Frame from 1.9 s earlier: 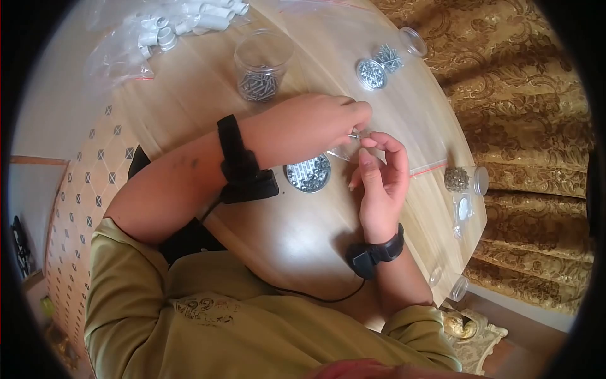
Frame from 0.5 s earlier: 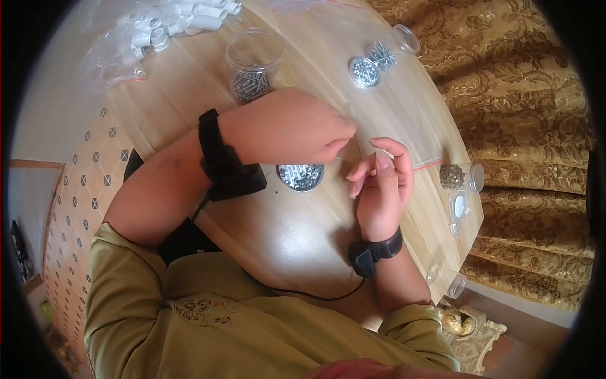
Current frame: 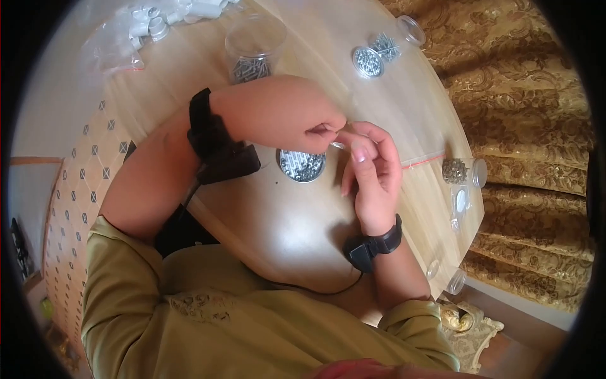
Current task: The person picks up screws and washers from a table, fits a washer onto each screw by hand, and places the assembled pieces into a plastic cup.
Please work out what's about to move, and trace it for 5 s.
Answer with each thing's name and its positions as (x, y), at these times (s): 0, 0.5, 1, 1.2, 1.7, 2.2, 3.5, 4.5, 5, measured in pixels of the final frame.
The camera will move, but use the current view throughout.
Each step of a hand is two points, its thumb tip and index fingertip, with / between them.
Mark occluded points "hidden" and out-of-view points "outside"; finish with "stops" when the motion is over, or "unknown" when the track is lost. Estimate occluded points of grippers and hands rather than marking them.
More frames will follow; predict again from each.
long silver screw: hidden hidden (365, 133) (291, 29) hidden hidden hidden hidden hidden
clear jar of long silver screws: (254, 51) (254, 51) (254, 51) (254, 51) (254, 51) (255, 52) (424, 89) (418, 93) (418, 93)
metal lid holding silver nuts: (301, 162) (301, 162) (301, 162) (301, 162) (301, 162) (306, 162) (325, 155) (379, 123) (393, 124)
left hand: (323, 138)/(305, 132) (323, 140)/(303, 133) (341, 128)/(336, 123) (267, 26)/(263, 26) (269, 31)/outside (273, 85)/(271, 27) (422, 119)/(426, 81) (228, 45)/(238, 46) (234, 46)/(241, 49)
right hand: (366, 144)/(357, 126) (374, 139)/(358, 127) (370, 138)/(354, 133) (369, 136)/(349, 137) (364, 137)/(347, 140) (301, 183)/(315, 129) (312, 181)/(327, 128) (360, 136)/(394, 114) (380, 130)/(406, 116)

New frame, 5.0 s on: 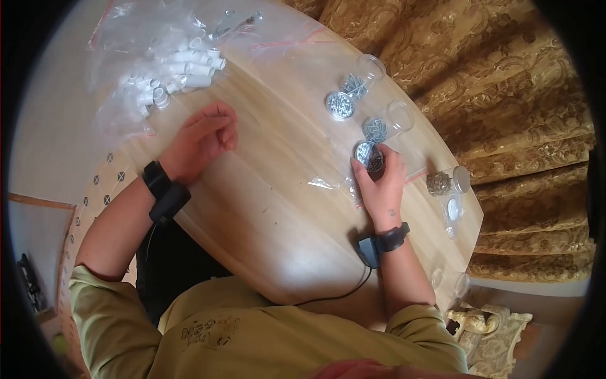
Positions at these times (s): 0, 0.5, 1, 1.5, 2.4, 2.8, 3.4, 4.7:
clear plastic jar for thumb screws: (445, 182) (445, 182) (433, 183) (441, 181) (388, 253) (376, 240) (376, 240) (360, 231)
plain silver jar lid: (461, 179) (461, 179) (458, 180) (456, 181) (403, 261) (404, 225) (393, 210) (381, 225)
bunch of metal thumb screws: (438, 184) (438, 184) (435, 183) (432, 182) (378, 249) (371, 240) (364, 235) (349, 225)
left hand: (226, 118)/(231, 119) (227, 121)/(233, 123) (232, 127)/(236, 126) (234, 134)/(238, 133) (371, 275)/(399, 237) (367, 259)/(377, 233) (371, 244)/(396, 215) (369, 213)/(366, 194)
right hand: (358, 164)/(379, 147) (364, 163)/(386, 148) (441, 167)/(467, 156) (441, 175)/(461, 161) (379, 252)/(408, 237) (390, 225)/(398, 212) (415, 211)/(392, 193) (370, 232)/(386, 208)

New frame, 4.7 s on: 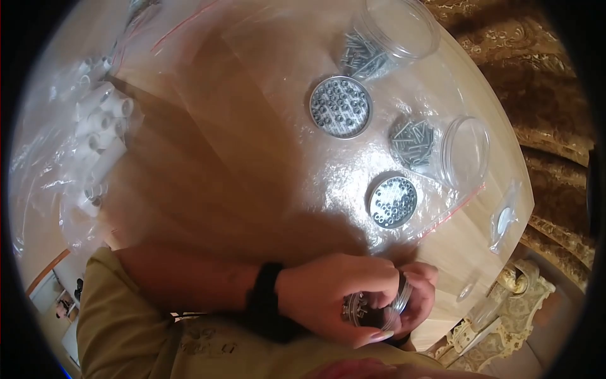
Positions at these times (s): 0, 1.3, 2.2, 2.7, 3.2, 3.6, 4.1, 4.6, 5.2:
clear plastic jar for thumb screws: (370, 311) (363, 305) (337, 328) (331, 342) (349, 335) (359, 333) (365, 335) stops
plain silver jar lid: (401, 292) (403, 300) (416, 291) (423, 285) (425, 286) (423, 291) (425, 290) (420, 293) (416, 296)
bunch of metal thumb screws: (356, 308) (335, 327) (336, 329) (324, 349) (349, 321) (355, 318) (358, 319) (357, 317) (362, 313)
left hand: (370, 336)/(375, 306) (377, 326)/(392, 307) (338, 330)/(372, 323) (343, 336)/(367, 334) (364, 305)/(370, 324) (371, 302)/(382, 317) (373, 299)/(383, 315) (375, 303)/(385, 312) (376, 301)/(388, 308)
right hand: (381, 314)/(412, 273) (393, 311)/(410, 273) (422, 282)/(425, 268) (429, 275)/(431, 262) (436, 278)/(435, 263) (432, 282)/(431, 266) (427, 278)/(434, 261) (420, 282)/(428, 265) (413, 285)/(423, 269)

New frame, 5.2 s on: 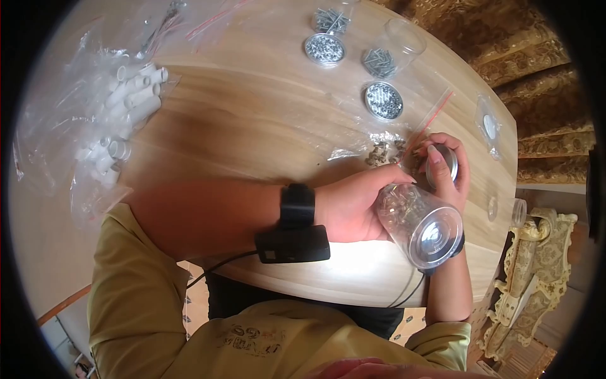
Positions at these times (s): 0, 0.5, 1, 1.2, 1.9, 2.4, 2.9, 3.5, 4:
clear plastic jar for thumb screws: (419, 226) (423, 225) (425, 227) (425, 225) (404, 234) (439, 228) (469, 170) (456, 158) (453, 158)
plain silver jar lid: (441, 165) (441, 166) (442, 167) (441, 166) (460, 172) (473, 233) (504, 200) (486, 178) (485, 180)
bunch of metal thumb screws: (402, 202) (391, 164) (390, 159) (390, 158) (414, 178) (405, 179) (411, 193) stops
left hand: (409, 174)/(424, 187) (410, 175)/(429, 191) (411, 173)/(431, 193) (408, 169)/(428, 187) (410, 167)/(432, 203) (410, 148)/(434, 187) (407, 185)/(419, 201) (395, 199)/(407, 188) (394, 195)/(414, 185)
right hand: (431, 149)/(432, 138) (431, 151)/(430, 139) (432, 151)/(431, 140) (430, 150)/(430, 140) (444, 153)/(442, 140) (409, 266)/(507, 214) (487, 170)/(524, 163) (470, 155)/(500, 142) (475, 153)/(494, 139)

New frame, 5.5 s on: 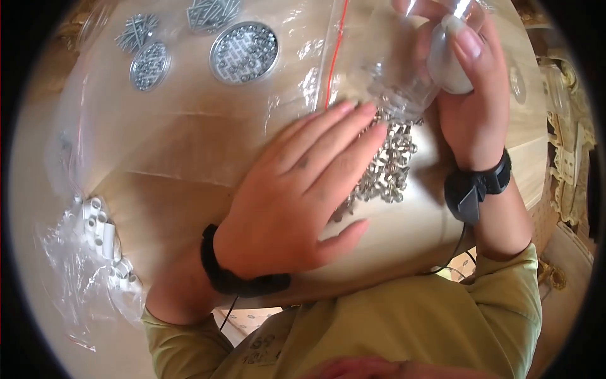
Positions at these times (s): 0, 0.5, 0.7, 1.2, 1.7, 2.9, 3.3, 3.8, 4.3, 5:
clear plastic jar for thumb screws: (421, 59) (426, 92) (414, 87) (397, 71) (430, 59) (414, 45) (433, 37) (411, 38) (389, 145) (274, 103)
plain silver jar lid: (452, 59) (440, 83) (428, 78) (402, 67) (425, 67) (409, 58) (424, 47) (415, 44) (424, 107) (425, 43)
bunch of metal thumb screws: (383, 161) (397, 163) (380, 178) (355, 164) (368, 164) (370, 164) (367, 179) (362, 181) stops
left hand: (358, 214)/(374, 127) (355, 233)/(377, 165) (354, 241)/(387, 172) (336, 185)/(325, 114) (367, 212)/(361, 106) (381, 230)/(400, 133) (406, 198)/(422, 103) (342, 138)/(333, 56) (385, 172)/(345, 43) (347, 150)/(239, 49)
right hand: (464, 34)/outside (525, 73)/outside (459, 36)/(387, 13) (434, 17)/(371, 9) (486, 31)/(413, 12) (447, 3)/(393, 0) (470, 4)/outside outside (467, 55)/(415, 44) (405, 25)/(404, 10)

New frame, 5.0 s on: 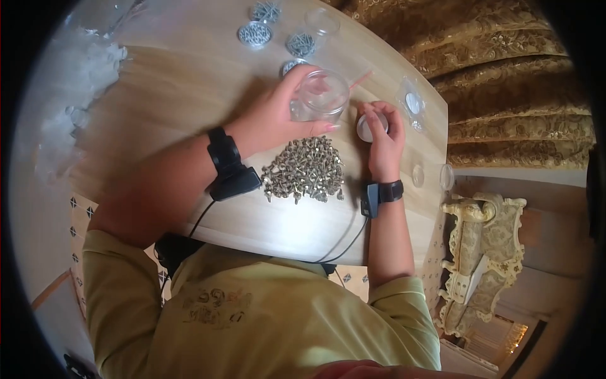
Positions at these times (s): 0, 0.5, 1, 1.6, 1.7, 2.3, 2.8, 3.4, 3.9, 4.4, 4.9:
clear plastic jar for thumb screws: (319, 97) (327, 97) (330, 104) (330, 111) (330, 111) (398, 146) hidden hidden hidden hidden hidden
plain silver jar lid: (372, 126) (349, 123) (352, 132) (356, 143) stops
single metal thumb screw: hidden hidden (327, 139) (350, 127) (357, 126) (456, 93) (464, 106) (473, 122) (444, 118) (464, 125) (463, 122)
left hand: (328, 130)/(321, 74) (322, 125)/(320, 75) (325, 130)/(323, 80) (327, 145)/(331, 75) (327, 144)/(330, 77) (467, 77)/(437, 82) (464, 116)/(441, 98) (458, 113)/(449, 102) (435, 105)/(417, 97) (470, 115)/(439, 130) (467, 113)/(435, 114)
right hand: (369, 112)/(373, 107) (339, 140)/(342, 130) (329, 146)/(333, 138) (349, 134)/(352, 130) (355, 133)/(359, 128) (452, 106)/(471, 104) (478, 108)/(480, 93) (464, 125)/(478, 114) (439, 129)/(450, 110) (458, 138)/(466, 117) (460, 139)/(467, 119)

